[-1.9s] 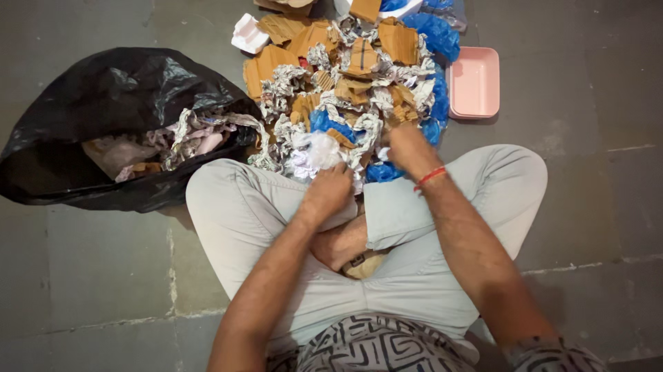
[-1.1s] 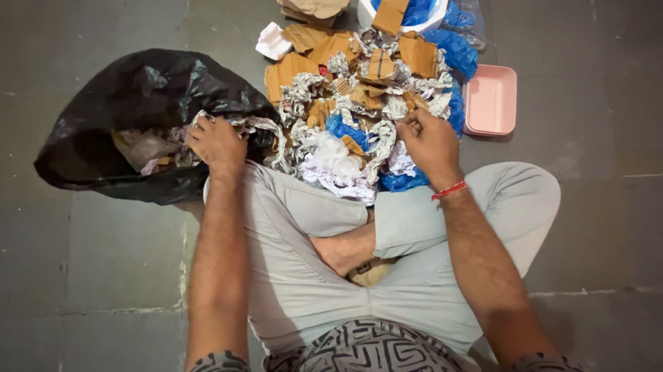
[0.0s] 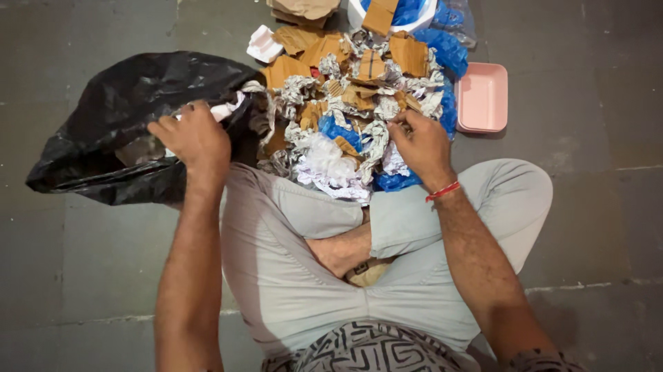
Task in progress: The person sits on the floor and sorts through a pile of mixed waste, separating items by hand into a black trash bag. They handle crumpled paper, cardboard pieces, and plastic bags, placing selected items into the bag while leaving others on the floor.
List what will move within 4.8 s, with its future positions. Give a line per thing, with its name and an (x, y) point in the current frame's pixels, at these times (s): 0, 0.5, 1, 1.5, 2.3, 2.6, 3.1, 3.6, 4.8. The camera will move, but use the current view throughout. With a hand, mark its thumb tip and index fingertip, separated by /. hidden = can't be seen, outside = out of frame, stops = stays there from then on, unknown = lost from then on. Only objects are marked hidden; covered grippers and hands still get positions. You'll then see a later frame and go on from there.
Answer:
white foam piece: (221, 111) (231, 96) (344, 132) (422, 99) (408, 121) stops
crumpled newspaper scrap: hidden (269, 108) (269, 108) (269, 108) (268, 104) (314, 100) (353, 134) (346, 143) hidden
long cardboard strip: hidden (275, 133) (275, 133) (275, 133) (275, 133) (275, 133) (275, 133) (275, 133) (325, 120)
left hand: (206, 120)/(200, 114) (222, 113)/(211, 115) (326, 142)/(317, 127) (271, 145)/(267, 142) (260, 110)/(257, 108) (307, 122)/(313, 125) (344, 145)/(342, 122) (346, 148)/(350, 138) (303, 130)/(302, 122)
right hand: (390, 125)/(395, 123) (385, 125)/(388, 120) (366, 144)/(364, 114) (420, 119)/(453, 90) (407, 110)/(418, 98) (371, 137)/(383, 99) (373, 144)/(362, 137) (361, 149)/(356, 142) (344, 157)/(352, 119)

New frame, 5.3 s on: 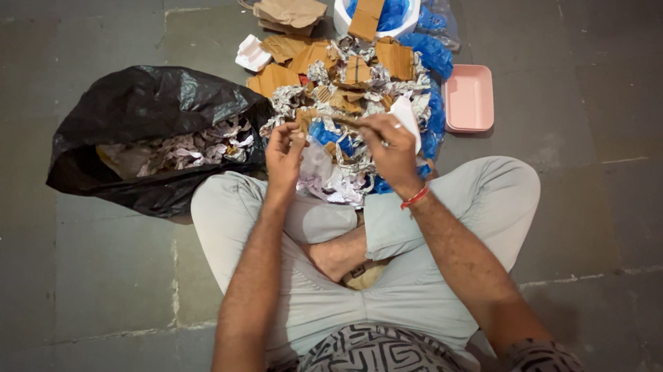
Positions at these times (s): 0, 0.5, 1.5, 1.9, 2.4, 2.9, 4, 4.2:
long cardboard strip: (329, 119) (399, 89) hidden hidden hidden hidden hidden hidden
small crumpled white paper: hidden hidden hidden hidden (211, 97) (335, 139) (340, 144) (332, 142)
left hand: (300, 135)/(298, 128) (278, 133)/(279, 132) (187, 92)/(164, 38) (204, 97)/(198, 91) (214, 98)/(201, 89) (311, 144)/(312, 143) (328, 148)/(333, 140) (335, 151)/(337, 137)
right hand: (363, 130)/(361, 122) (409, 105)/(413, 90) (398, 107)/(400, 95) (390, 110)/(394, 97) (389, 111)/(393, 98) (340, 160)/(347, 113) (349, 153)/(342, 130) (346, 157)/(337, 137)

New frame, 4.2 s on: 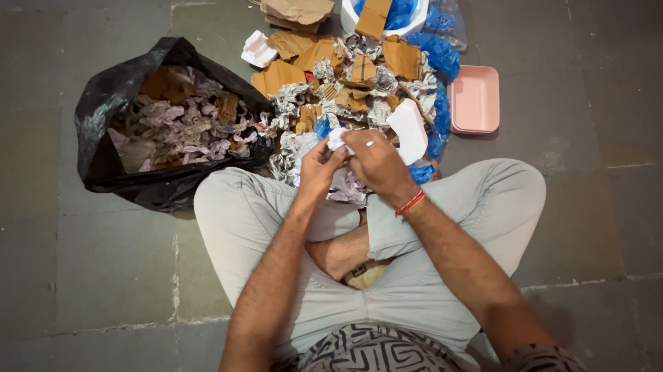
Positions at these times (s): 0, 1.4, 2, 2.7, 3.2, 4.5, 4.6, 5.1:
white foam piece: (408, 130) (431, 129) (465, 160) stops
small crumpled white paper: (338, 139) hidden hidden hidden (360, 151) stops
folded cardboard scrap: (227, 106) (223, 104) (310, 141) (341, 150) (392, 98) hidden hidden hidden
left hand: (341, 149)/(343, 135) (239, 119)/(231, 109) (295, 139)/(296, 139) (325, 145)/(329, 149) (318, 142)/(321, 139) (177, 77)/(165, 74) (181, 86)/(167, 83) (178, 76)/(161, 77)
right hand: (352, 155)/(343, 135) (359, 141)/(357, 128) (339, 156)/(338, 128) (338, 160)/(341, 136) (400, 113)/(392, 95) (378, 124)/(381, 106) stops

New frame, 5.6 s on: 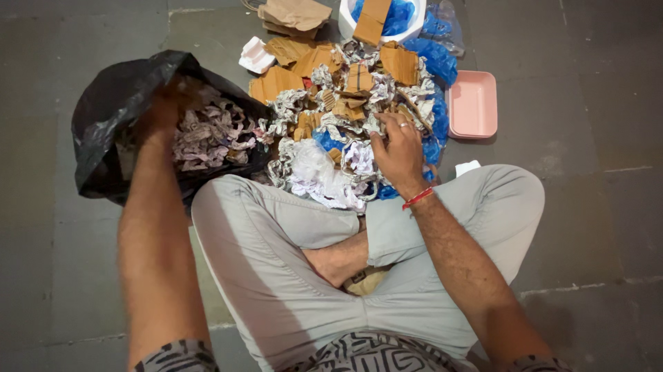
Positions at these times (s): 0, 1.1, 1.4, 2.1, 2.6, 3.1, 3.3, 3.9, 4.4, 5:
small torn cardboard piece: (178, 93) (343, 138) (365, 133) (365, 139) (362, 141) hidden hidden hidden hidden hidden
small brown cardboard scrap: hidden hidden hidden (177, 91) (225, 91) (342, 154) (344, 151) (360, 139) (356, 141) hidden
flat brown cardboard piece: hidden hidden hidden hidden (179, 108) (179, 108) (179, 108) (178, 106) (193, 105) (328, 151)
left hand: (176, 92)/(171, 91) (327, 156)/(327, 140) (294, 142)/(296, 138) (189, 92)/(168, 79) (245, 99)/(241, 93) (329, 154)/(334, 161) (329, 154)/(337, 153) (188, 111)/(164, 92) (207, 102)/(189, 88) (319, 162)/(314, 139)
right hand: (373, 134)/(377, 116) (355, 147)/(355, 135) (373, 140)/(369, 137) (373, 141)/(369, 135) (369, 137)/(367, 128) (344, 166)/(341, 135) (350, 154)/(344, 141) (372, 146)/(363, 125) (366, 142)/(361, 125) (343, 156)/(335, 143)

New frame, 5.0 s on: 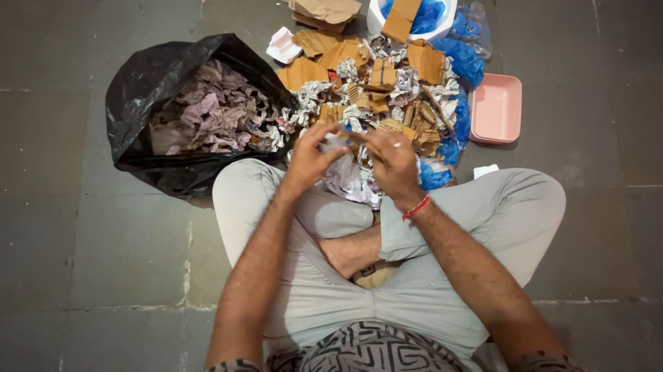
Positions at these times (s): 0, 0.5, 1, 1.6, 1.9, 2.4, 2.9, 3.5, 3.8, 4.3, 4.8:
flat brown cardboard piece: (357, 138) (374, 150) (379, 144) (395, 134) stops
crumpled newspaper piece: hidden (226, 111) (230, 82) (371, 147) (392, 143) (340, 154) (355, 167) (418, 130) (390, 92) hidden hidden
left hand: (345, 150)/(342, 128) (241, 120)/(228, 109) (234, 100)/(226, 98) (375, 158)/(376, 136) (389, 162)/(381, 129) (326, 129)/(343, 143) (336, 139)/(375, 145) (365, 153)/(373, 153) (324, 142)/(333, 140) (256, 127)/(223, 101) (226, 117)/(221, 111)
right hand: (368, 146)/(363, 133) (362, 156)/(379, 113) (375, 139)/(383, 115) (369, 152)/(367, 142) (383, 134)/(375, 144) (368, 160)/(355, 136) (353, 158)/(356, 152) (433, 86)/(435, 109) (384, 92)/(386, 91) (376, 121)/(378, 107) (388, 131)/(388, 122)

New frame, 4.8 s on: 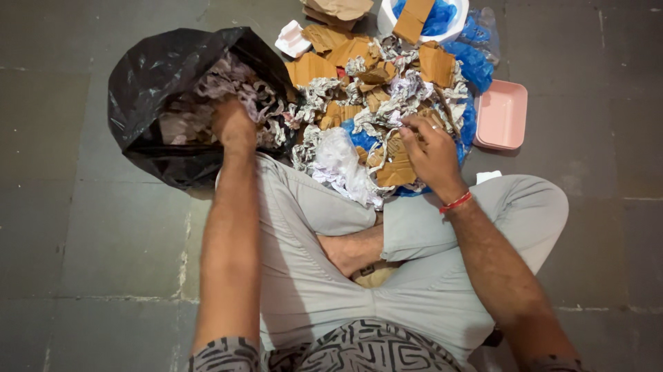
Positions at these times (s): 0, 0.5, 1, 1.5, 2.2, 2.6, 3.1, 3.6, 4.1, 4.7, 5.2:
large crumpled white paper: (242, 103) (327, 119) (376, 161) (358, 160) (361, 170) (361, 183) (414, 136) (388, 171) (350, 164) (373, 166) (381, 123)
left hand: (235, 108)/(230, 102) (318, 135)/(316, 118) (367, 158)/(380, 151) (332, 136)/(362, 129) (348, 141)/(375, 147) (338, 140)/(360, 148) (407, 172)/(418, 163) (400, 174)/(386, 148) (321, 126)/(334, 150) (351, 147)/(388, 159) (335, 135)/(342, 153)
right hand: (403, 130)/(403, 121) (390, 142)/(404, 105) (372, 160)/(377, 145) (352, 180)/(355, 141) (352, 179)/(354, 153) (347, 185)/(353, 156) (401, 128)/(399, 147) (398, 146)/(357, 157) (353, 186)/(350, 172) (358, 162)/(371, 166) (365, 132)/(379, 133)

